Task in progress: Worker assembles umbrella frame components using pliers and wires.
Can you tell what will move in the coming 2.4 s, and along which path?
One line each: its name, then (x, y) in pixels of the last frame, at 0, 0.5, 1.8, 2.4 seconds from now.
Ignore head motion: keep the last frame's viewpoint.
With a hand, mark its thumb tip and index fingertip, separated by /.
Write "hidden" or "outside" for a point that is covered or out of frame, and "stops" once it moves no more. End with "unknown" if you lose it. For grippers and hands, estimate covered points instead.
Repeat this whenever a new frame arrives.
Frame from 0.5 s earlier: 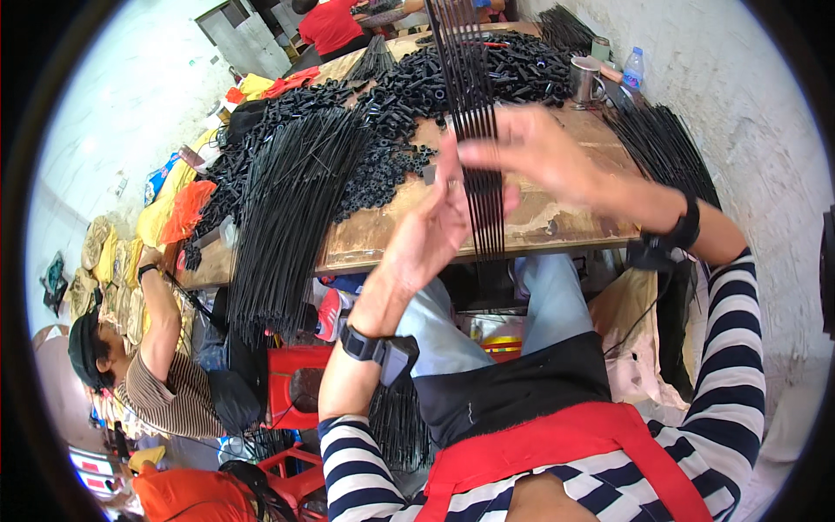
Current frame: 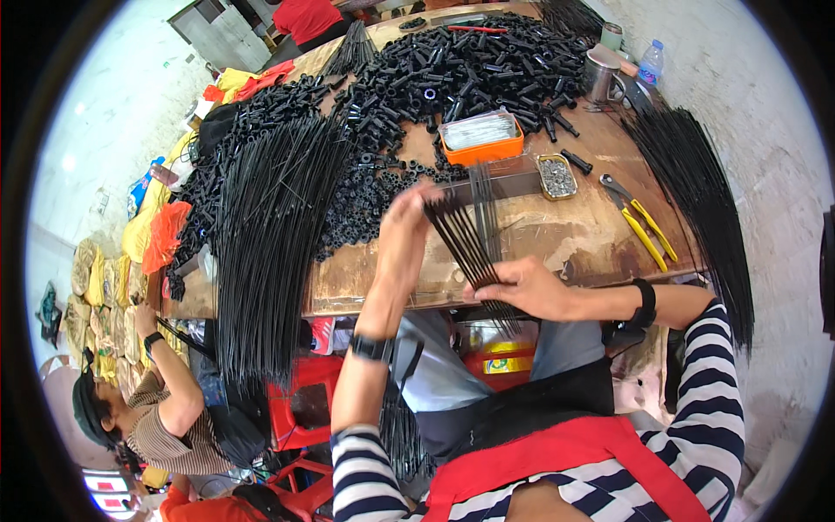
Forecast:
bundle of black umbrella ribs: (470, 253) (474, 277) (502, 291) (499, 276)
left hand: (420, 205)/(427, 192) (491, 285)/(493, 249) (519, 312)/(530, 269) (526, 292)/(530, 255)
right hand: (480, 297)/(469, 289) (481, 307)/(469, 296) (489, 125)/(488, 124) (504, 118)/(497, 113)

